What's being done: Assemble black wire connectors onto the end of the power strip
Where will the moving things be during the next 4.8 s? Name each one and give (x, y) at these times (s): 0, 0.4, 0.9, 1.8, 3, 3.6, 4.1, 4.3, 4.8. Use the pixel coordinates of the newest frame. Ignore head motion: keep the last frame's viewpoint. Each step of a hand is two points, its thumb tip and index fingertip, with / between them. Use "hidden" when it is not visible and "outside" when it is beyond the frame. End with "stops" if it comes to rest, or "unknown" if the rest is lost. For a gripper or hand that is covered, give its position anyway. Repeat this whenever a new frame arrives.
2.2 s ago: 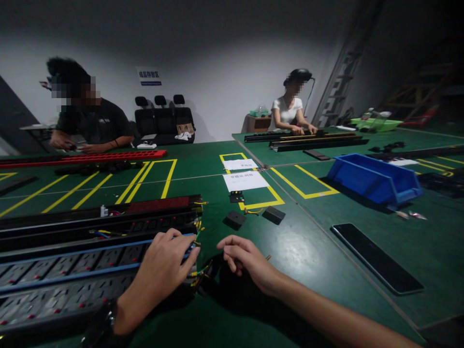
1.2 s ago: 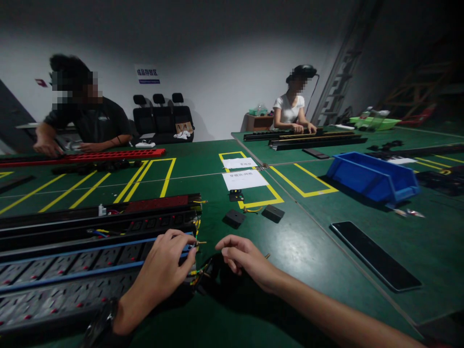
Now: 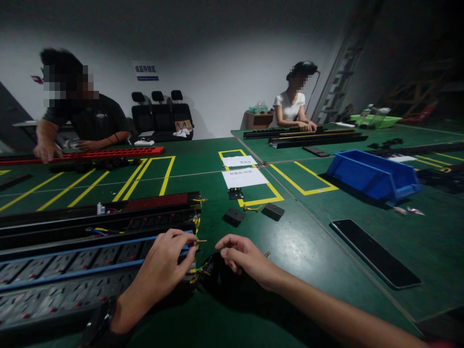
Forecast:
black wired terminal block: (208, 269) (208, 268) (208, 269) (208, 268) (209, 267) (204, 279) (205, 277) stops
right hand: (220, 255)/(217, 251) (220, 256)/(216, 251) (220, 257)/(216, 251) (219, 258)/(216, 252) (220, 257)/(215, 251) (222, 252)/(217, 245) (219, 272)/(202, 253) (216, 278)/(201, 255) (214, 265)/(215, 272)

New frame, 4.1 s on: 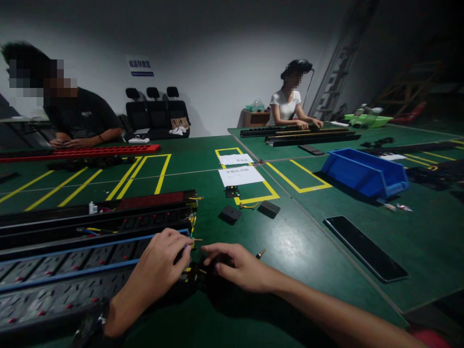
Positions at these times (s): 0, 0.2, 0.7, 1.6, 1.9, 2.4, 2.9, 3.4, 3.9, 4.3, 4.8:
black wired terminal block: (201, 276) (202, 276) (204, 276) (223, 275) (205, 280) (202, 275) (197, 273) (201, 277) stops
black connector cover: (230, 215) (230, 215) (230, 215) (230, 215) (230, 215) (230, 215) (230, 215) (229, 216) (224, 231) (220, 230) (218, 238)
left hand: (187, 247)/(195, 245) (187, 248)/(195, 245) (187, 247)/(194, 247) (188, 247)/(194, 246) (191, 251)/(186, 262) (194, 258)/(189, 273) (195, 258)/(190, 272) (187, 243)/(196, 231) (188, 246)/(194, 236) (188, 247)/(194, 237) (187, 248)/(192, 246)
right hand: (214, 271)/(198, 251) (211, 277)/(197, 254) (209, 263)/(211, 271) (220, 256)/(225, 261) (205, 262)/(210, 269) (204, 261)/(206, 267) (204, 275)/(196, 256) (237, 225)/(233, 209) (228, 230)/(226, 227) (228, 229)/(226, 223) (220, 242)/(214, 235)

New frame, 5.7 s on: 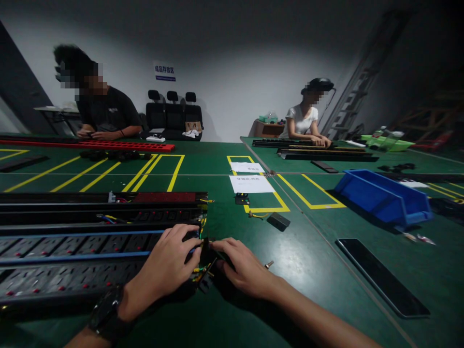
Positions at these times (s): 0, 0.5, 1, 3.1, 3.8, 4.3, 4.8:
black connector cover: (207, 251) (209, 250) (231, 241) (230, 235) (228, 231) (224, 230) (224, 225)
left hand: (197, 248)/(203, 244) (197, 248)/(202, 244) (202, 252)/(200, 254) (233, 228)/(222, 234) (230, 223)/(223, 232) (226, 220)/(221, 229) (225, 216)/(223, 224)
right hand: (222, 263)/(208, 250) (223, 259)/(212, 254) (239, 248)/(228, 227) (279, 215)/(278, 215) unknown

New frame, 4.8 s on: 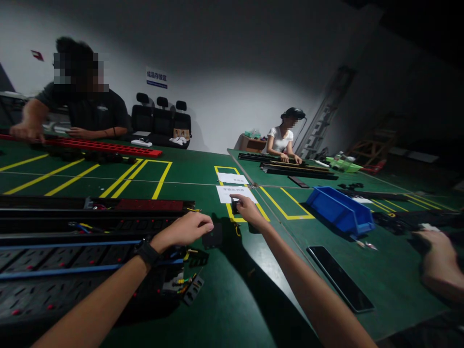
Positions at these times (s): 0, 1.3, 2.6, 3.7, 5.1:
black connector cover: (212, 235) (214, 243) (222, 240) (223, 242) (218, 235)
black terminal block: (236, 206) (232, 242) (236, 241) (236, 244) (238, 234)
left hand: (213, 226)/(210, 234) (215, 237)/(215, 239) (221, 238)/(219, 236) (224, 241)/(217, 239) (219, 233)/(216, 234)
right hand: (237, 207)/(228, 200) (237, 244)/(233, 244) (231, 241)/(235, 247) (233, 245)/(228, 249) (244, 230)/(243, 234)

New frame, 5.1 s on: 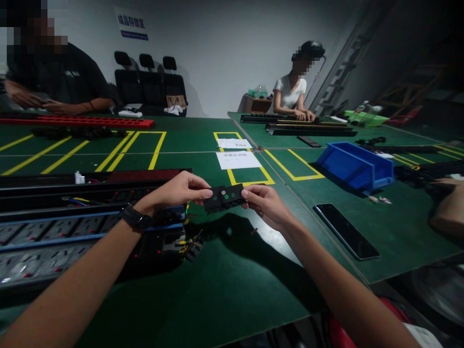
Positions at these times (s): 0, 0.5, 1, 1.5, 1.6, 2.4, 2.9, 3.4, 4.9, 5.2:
black connector cover: (213, 199) (217, 201) (225, 203) (220, 197) stops
black terminal block: (233, 196) (230, 201) (233, 213) (225, 200) (227, 197) (233, 196) stops
left hand: (214, 197)/(212, 199) (217, 198)/(215, 198) (223, 202)/(219, 202) (225, 197)/(224, 192) (224, 192)/(221, 194) (223, 195)/(215, 203) stops
right hand: (240, 192)/(241, 196) (233, 200)/(230, 196) (226, 222)/(219, 205) (226, 206)/(222, 197) (228, 202)/(226, 195) (231, 197)/(235, 195) (234, 193)/(236, 197) stops

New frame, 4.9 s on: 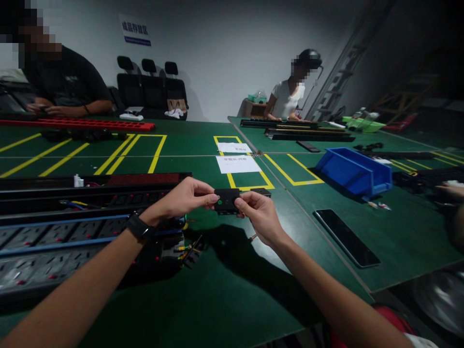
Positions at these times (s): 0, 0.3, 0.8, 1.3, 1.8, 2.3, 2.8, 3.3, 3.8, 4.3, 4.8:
black connector cover: (222, 201) (222, 201) (218, 200) (215, 206) (219, 218) (201, 226) (191, 228) (191, 229) (187, 230) (189, 230) (192, 232)
black terminal block: (233, 201) (232, 202) (238, 199) (244, 199) (236, 215) (233, 209) stops
left hand: (223, 201)/(215, 208) (223, 201)/(214, 209) (216, 201)/(211, 207) (209, 207)/(213, 205) (212, 214)/(215, 215) (193, 214)/(199, 214) (180, 224)/(177, 219) (182, 225)/(178, 220) (180, 223)/(177, 219) (175, 237)/(170, 228) (185, 254)/(180, 232)
right hand: (233, 199)/(236, 203) (232, 199)/(235, 205) (239, 194)/(242, 199) (246, 195)/(248, 197) (242, 202)/(236, 201) (216, 237)/(202, 232) (218, 240)/(194, 235) (213, 240)/(194, 242) (214, 241)/(187, 240) (213, 257)/(208, 249) (196, 259)/(201, 250)

